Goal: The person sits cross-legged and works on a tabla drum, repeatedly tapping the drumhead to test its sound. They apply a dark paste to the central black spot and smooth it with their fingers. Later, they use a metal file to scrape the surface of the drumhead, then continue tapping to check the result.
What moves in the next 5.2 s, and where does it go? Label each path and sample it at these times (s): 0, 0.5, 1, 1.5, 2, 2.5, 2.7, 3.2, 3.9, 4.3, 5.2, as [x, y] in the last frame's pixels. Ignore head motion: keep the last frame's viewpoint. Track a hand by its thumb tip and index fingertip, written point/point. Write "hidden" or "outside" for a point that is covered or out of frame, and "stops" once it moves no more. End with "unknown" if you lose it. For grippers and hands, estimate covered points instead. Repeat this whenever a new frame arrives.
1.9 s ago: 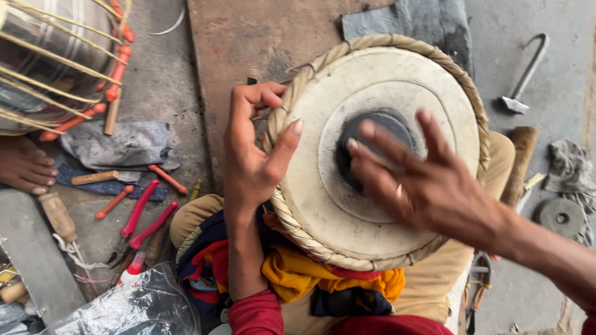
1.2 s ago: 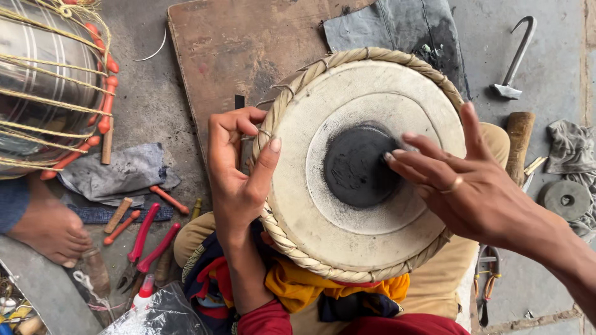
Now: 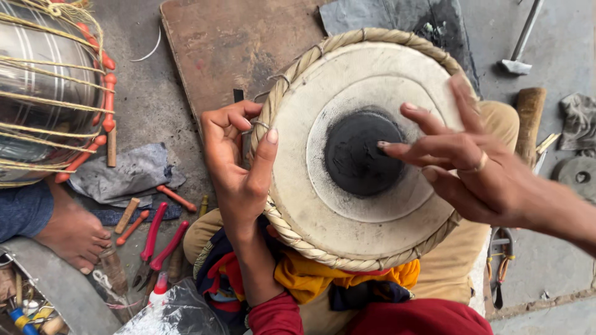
tabla drum with cream head and black spot: [366, 149] [362, 151] [361, 152] [361, 152] [362, 153] [369, 154] [372, 155] [375, 154] [375, 153] [376, 154] [380, 155]
left hand: [271, 132]/[245, 123] [268, 136]/[242, 125] [265, 135]/[237, 125] [265, 136]/[239, 129] [275, 141]/[248, 113] [288, 149]/[268, 105] [290, 149]/[271, 108] [292, 151]/[272, 120] [294, 154]/[267, 130] [295, 155]/[262, 131] [297, 165]/[263, 148]
right hand: [427, 165]/[414, 149] [413, 166]/[382, 143] [409, 170]/[380, 157] [417, 165]/[403, 166] [430, 185]/[403, 150] [395, 158]/[352, 151] [429, 198]/[391, 178] [405, 194]/[361, 176] [399, 205]/[364, 177] [411, 193]/[376, 171] [395, 191]/[371, 165]

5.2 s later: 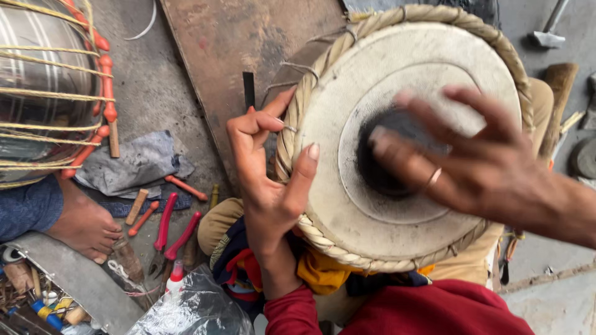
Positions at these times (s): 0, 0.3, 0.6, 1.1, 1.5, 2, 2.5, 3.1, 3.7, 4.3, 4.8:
tabla drum with cream head and black spot: [405, 138] [404, 140] [402, 142] [400, 146] [402, 149] [399, 146] [396, 147] [396, 149] [382, 140] [395, 145] [396, 146]
left hand: [313, 149]/[276, 132] [310, 150]/[274, 132] [309, 152]/[273, 130] [299, 165]/[267, 145] [297, 167]/[265, 147] [297, 165]/[266, 147] [289, 164]/[259, 148] [289, 168]/[261, 152] [293, 268]/[253, 221] [331, 144]/[285, 74] [330, 135]/[293, 91]
right hand: [415, 173]/[391, 146] [436, 201]/[427, 176] [416, 169]/[396, 133] [399, 191]/[377, 173] [428, 226]/[429, 201] [415, 178]/[401, 147] [403, 166]/[387, 137] [391, 173]/[383, 140] [476, 133]/[525, 83] [428, 232]/[394, 212] [418, 188]/[400, 159]

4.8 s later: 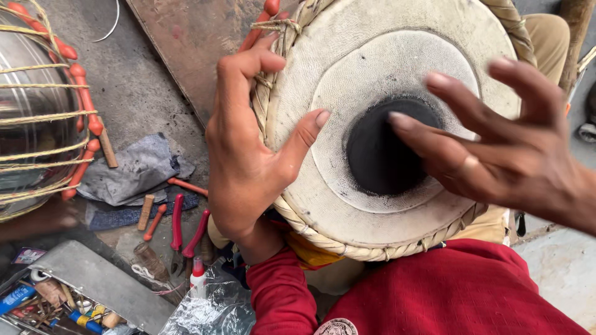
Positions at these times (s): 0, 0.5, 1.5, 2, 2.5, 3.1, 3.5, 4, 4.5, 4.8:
tabla drum with cream head and black spot: [396, 116] [395, 118] [395, 121] [396, 124] [398, 122] [388, 125] [347, 139] [360, 137] [360, 135] [355, 137]
left hand: [322, 113]/[273, 71] [312, 113]/[274, 81] [308, 117]/[269, 99] [309, 121]/[277, 107] [306, 117]/[276, 113] [294, 121]/[262, 108] [207, 110]/[135, 87] [279, 127]/[223, 66] [281, 124]/[222, 69] [277, 127]/[219, 80]
right hand: [424, 154]/[402, 126] [410, 168]/[385, 149] [411, 214]/[393, 193] [417, 208]/[406, 189] [430, 181]/[412, 157] [431, 172]/[421, 149] [549, 92]/[569, 60] outside outside outside

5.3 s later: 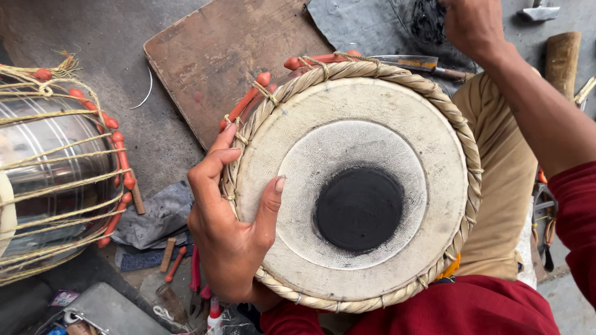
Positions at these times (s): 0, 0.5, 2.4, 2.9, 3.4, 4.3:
left hand: [279, 177]/[232, 153] [280, 176]/[232, 153] [271, 183]/[226, 163] [270, 182]/[225, 164] stops
right hand: [453, 8]/[445, 7] [435, 20]/[417, 12] [423, 44]/[421, 28] unknown

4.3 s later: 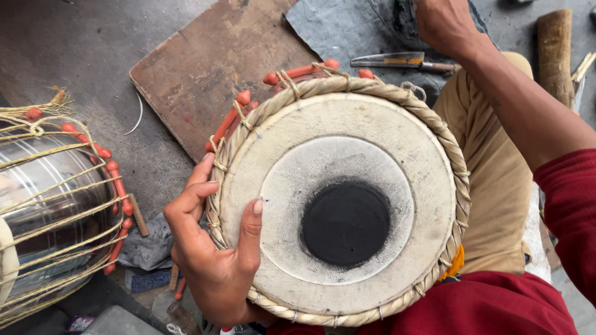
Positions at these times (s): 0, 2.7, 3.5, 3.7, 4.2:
tabla drum with cream head and black spot: [338, 200] [338, 203] [339, 192] [340, 189] [343, 185]
left hand: [258, 200]/[211, 188] [256, 204]/[210, 192] [261, 191]/[211, 171] [263, 185]/[213, 161] [266, 177]/[224, 167]
right hand: [423, 2]/[413, 2] [416, 8]/[419, 12] outside [484, 69]/[482, 55] [390, 241]/[360, 239]

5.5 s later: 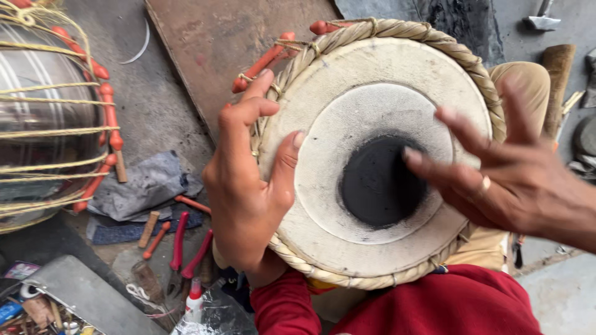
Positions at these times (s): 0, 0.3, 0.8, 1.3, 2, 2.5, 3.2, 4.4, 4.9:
tabla drum with cream head and black spot: [375, 154] [377, 154] [378, 153] [378, 154] [380, 156] [381, 154] [384, 155] [367, 163] [368, 174]
left hand: [299, 129]/[268, 116] [297, 130]/[267, 119] [299, 127]/[269, 121] [297, 135]/[271, 131] [300, 134]/[272, 138] [300, 131]/[275, 139] [299, 139]/[279, 147] [290, 169]/[263, 116] [287, 183]/[273, 169]
right hand: [439, 180]/[402, 154] [417, 182]/[389, 174] [404, 169]/[387, 154] [393, 186]/[403, 178] [399, 181]/[374, 161] [405, 188]/[380, 182] [395, 192]/[373, 180] [438, 167]/[428, 149] [408, 190]/[385, 163]

